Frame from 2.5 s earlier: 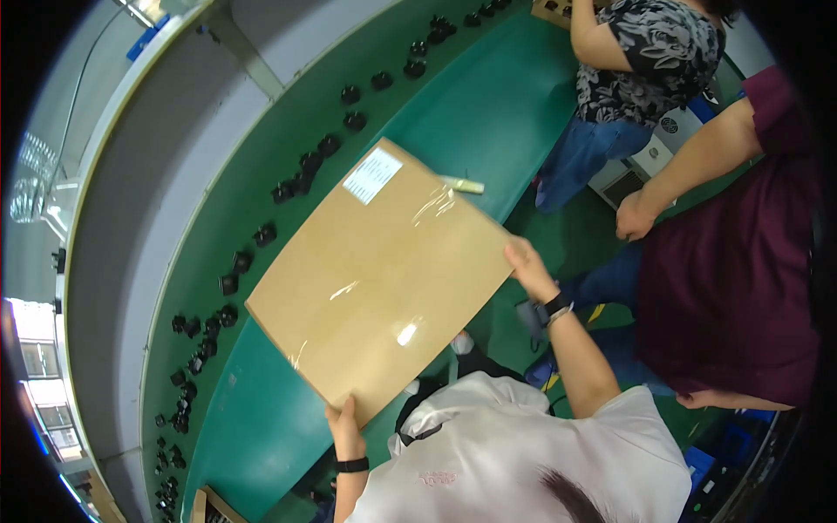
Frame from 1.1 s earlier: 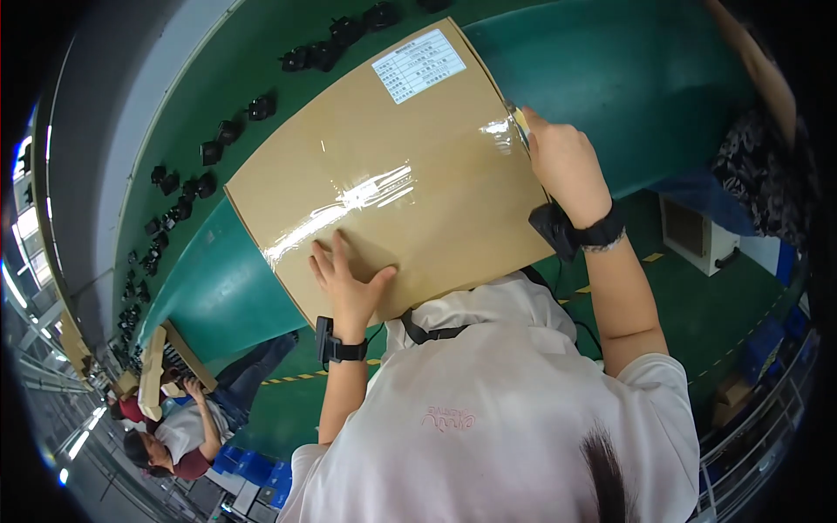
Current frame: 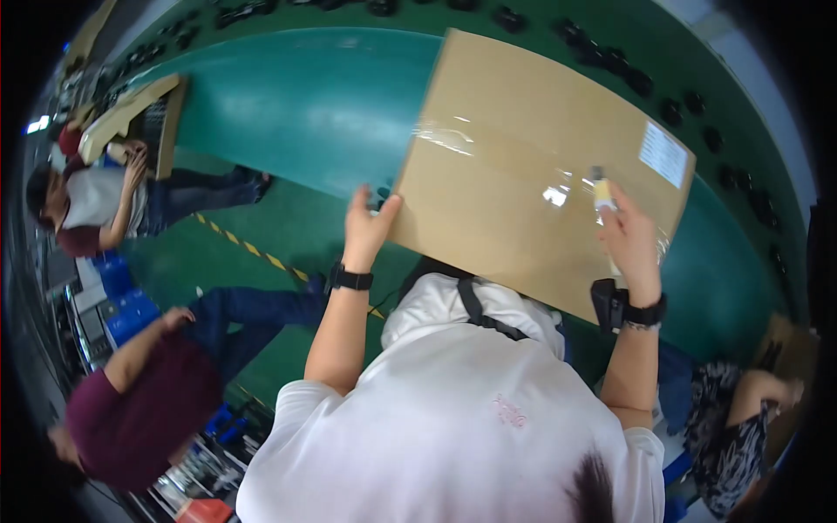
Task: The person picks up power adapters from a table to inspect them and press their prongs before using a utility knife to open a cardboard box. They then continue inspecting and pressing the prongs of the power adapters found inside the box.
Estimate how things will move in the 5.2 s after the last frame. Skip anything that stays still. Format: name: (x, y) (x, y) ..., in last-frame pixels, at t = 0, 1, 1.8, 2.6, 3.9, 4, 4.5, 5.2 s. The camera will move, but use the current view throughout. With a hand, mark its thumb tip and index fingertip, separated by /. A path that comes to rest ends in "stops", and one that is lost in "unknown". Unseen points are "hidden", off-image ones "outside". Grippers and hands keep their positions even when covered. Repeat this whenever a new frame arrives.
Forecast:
cardboard box: (539, 177) (558, 165) (563, 175) (565, 172) (580, 176) (578, 174) (580, 178) (304, 261)
yellow utility knife: (603, 196) (496, 125) hidden (396, 142) stops
left hand: (399, 203)/(369, 187) (462, 227)/(454, 206) (462, 227)/(457, 210) (446, 193)/(445, 175) (418, 194)/(417, 191) (420, 194)/(428, 189) (419, 199)/(425, 193) (307, 376)/(311, 359)
right hand: (605, 212)/(607, 183) (503, 132)/(506, 114) (463, 209)/(468, 202) (535, 184)/(554, 161) (635, 288)/(634, 282) (637, 291)/(633, 284) (639, 300)/(633, 288) (479, 204)/(466, 187)

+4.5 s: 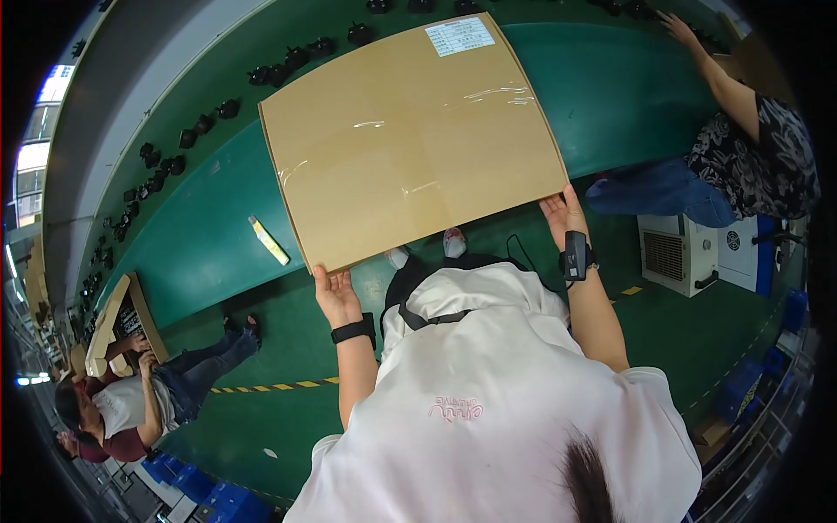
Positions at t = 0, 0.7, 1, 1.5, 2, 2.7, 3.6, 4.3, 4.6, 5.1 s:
cardboard box: (412, 141) (273, 369) (286, 377) (292, 394) (281, 384) (317, 348) (327, 334) (332, 327) (335, 330) (313, 365)
yellow utility knife: (269, 241) (269, 241) (269, 241) (269, 241) (322, 270) (386, 303) (363, 294) (363, 308) (390, 288) (441, 249)
left hand: (313, 266)/(321, 257) (351, 457)/(349, 442) (366, 458)/(360, 445) (376, 455)/(372, 439) (376, 429)/(368, 411) (371, 413)/(368, 383) (381, 392)/(371, 372) (376, 382)/(369, 362) (379, 386)/(375, 367) (359, 455)/(354, 432)
right hand: (568, 183)/(557, 178) (331, 238)/(326, 232) (339, 271)/(336, 278) (379, 440)/(368, 430) (336, 478)/(325, 478) (406, 311)/(401, 305) (384, 302)/(375, 297) (372, 310)/(363, 309) (373, 344)/(366, 343) (435, 250)/(426, 244)

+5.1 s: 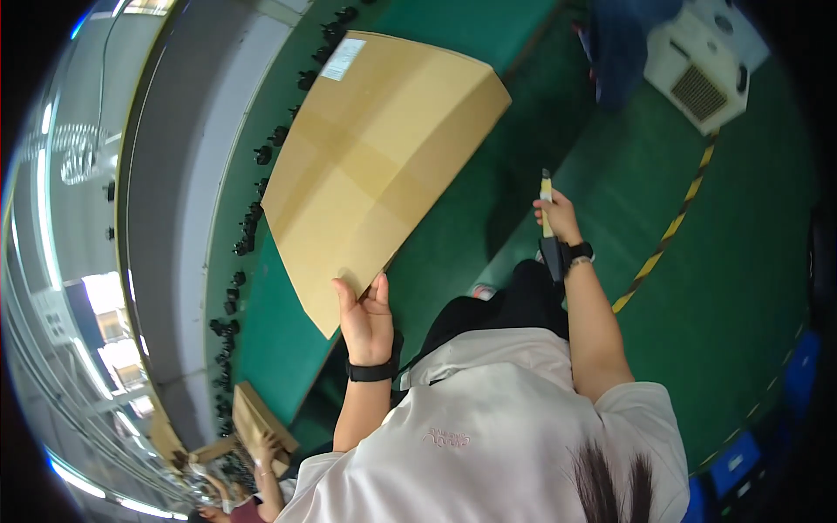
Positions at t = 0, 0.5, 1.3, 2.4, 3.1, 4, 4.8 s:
cardboard box: (373, 170) (370, 157) (373, 155) (414, 154) (387, 162) (377, 163) (383, 159)
yellow utility knife: (545, 203) (496, 45) (425, 188) stops
left hand: (333, 280)/(349, 262) (150, 274)/(166, 241) (112, 231)/(128, 206) (237, 198)/(239, 196) (240, 241)/(243, 240) (207, 240)/(225, 231) (202, 190)/(203, 198)
right hand: (540, 196)/(536, 189) (481, 55)/(478, 42) outside (416, 95)/(450, 74) (369, 84)/(374, 60) (330, 98)/(334, 75) (298, 105)/(302, 95)

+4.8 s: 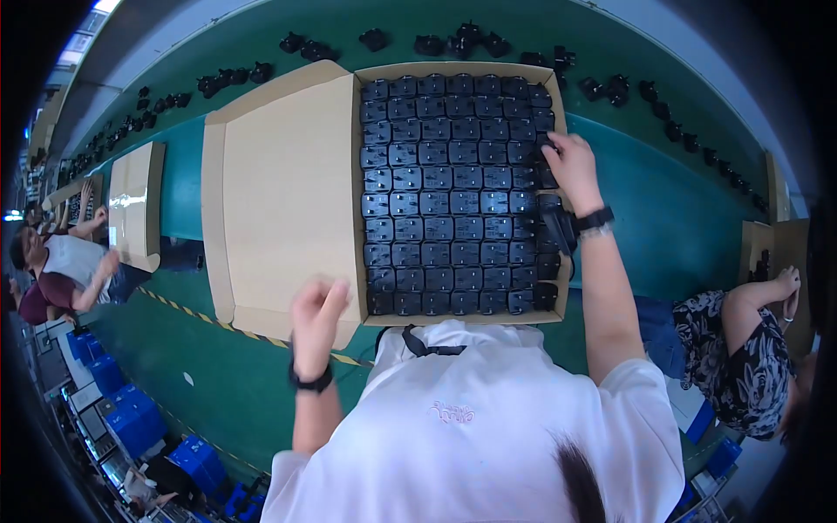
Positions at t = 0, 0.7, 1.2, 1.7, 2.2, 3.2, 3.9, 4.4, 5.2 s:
black power adapter: (522, 129) (536, 124) (477, 251) (483, 298) (481, 301) (604, 100) (602, 83) stops
black power adapter: (539, 95) (539, 95) (539, 95) (539, 95) (539, 95) (539, 95) (557, 100) (567, 145) (546, 223)
left hand: (349, 284)/(348, 299) (495, 215)/(489, 200) (505, 276)/(499, 225) (486, 343)/(505, 270) (483, 332)/(506, 279) (526, 145)/(522, 125) (578, 103)/(574, 84) (604, 139)/(595, 118) (575, 236)/(568, 189)
right hand: (549, 147)/(552, 135) (543, 139)/(547, 145) (533, 245)/(543, 232) (508, 314)/(543, 329) (506, 319)/(512, 310) (612, 98)/(614, 96) (593, 146)/(597, 153) (616, 159)/(621, 132) (586, 226)/(587, 191)

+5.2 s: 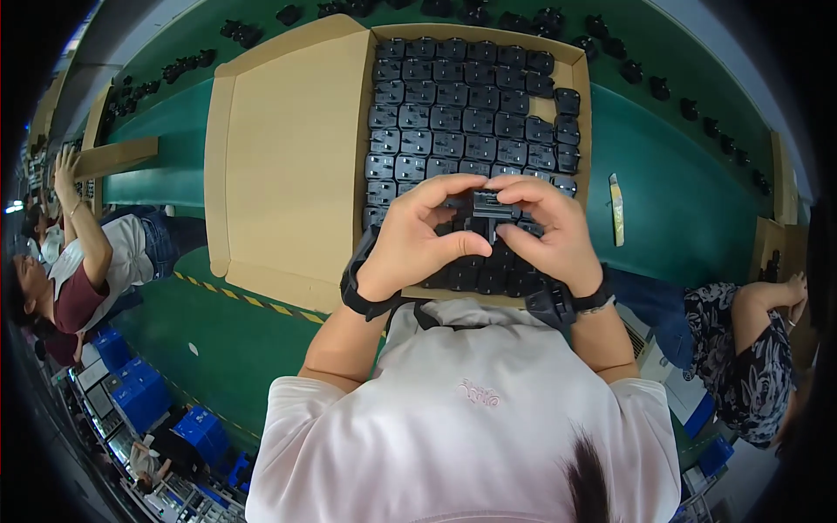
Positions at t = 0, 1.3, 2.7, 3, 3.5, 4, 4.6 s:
black power adapter: (484, 212) (535, 156) (628, 83) (628, 83) (628, 83) hidden hidden
black power adapter: (566, 101) (566, 101) (511, 192) (503, 195) (505, 197) (449, 162) (462, 167)
left hand: (484, 239)/(482, 176) (539, 169)/(529, 131) (519, 190)/(525, 153) (513, 221)/(515, 164) (526, 232)/(515, 171) (508, 175)/(500, 134) (517, 178)/(510, 139)
right hand: (512, 225)/(508, 179) (556, 162)/(565, 126) (550, 218)/(580, 178) (549, 249)/(618, 249) (552, 225)/(578, 216) (562, 186)/(578, 173) (562, 193)/(587, 183)

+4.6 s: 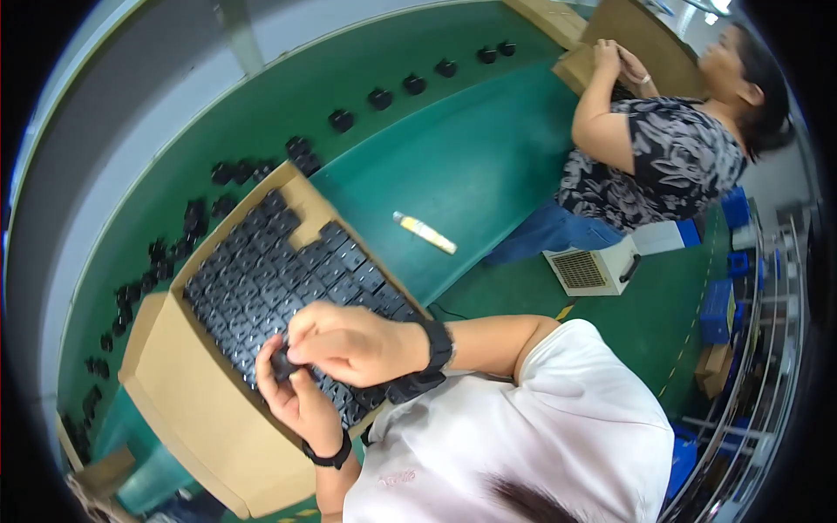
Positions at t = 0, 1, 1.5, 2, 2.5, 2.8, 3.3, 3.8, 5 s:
cardboard box: (290, 298) (290, 298) (290, 298) (290, 298) (307, 313) (312, 323) (287, 352) stops
black power adapter: (286, 361) (304, 343) (375, 130) (332, 142) (332, 142) (332, 142) (332, 142) hidden hidden
black power adapter: (333, 235) (333, 235) (333, 235) (351, 234) (259, 346) (251, 357) (290, 394) (299, 414) (275, 480)
left hand: (298, 362)/(273, 339) (307, 362)/(279, 333) (336, 250)/(321, 230) (354, 243)/(341, 224) (270, 336)/(252, 334) (259, 347)/(240, 347) (309, 387)/(280, 373) (314, 413)/(290, 395) (284, 488)/(257, 471)
right hand: (317, 359)/(305, 355) (327, 331)/(298, 330) (382, 120)/(384, 117) (369, 251)/(359, 227) (387, 261)/(369, 235) (391, 266)/(374, 241) (317, 389)/(282, 378) (321, 407)/(286, 424) (281, 488)/(252, 502)

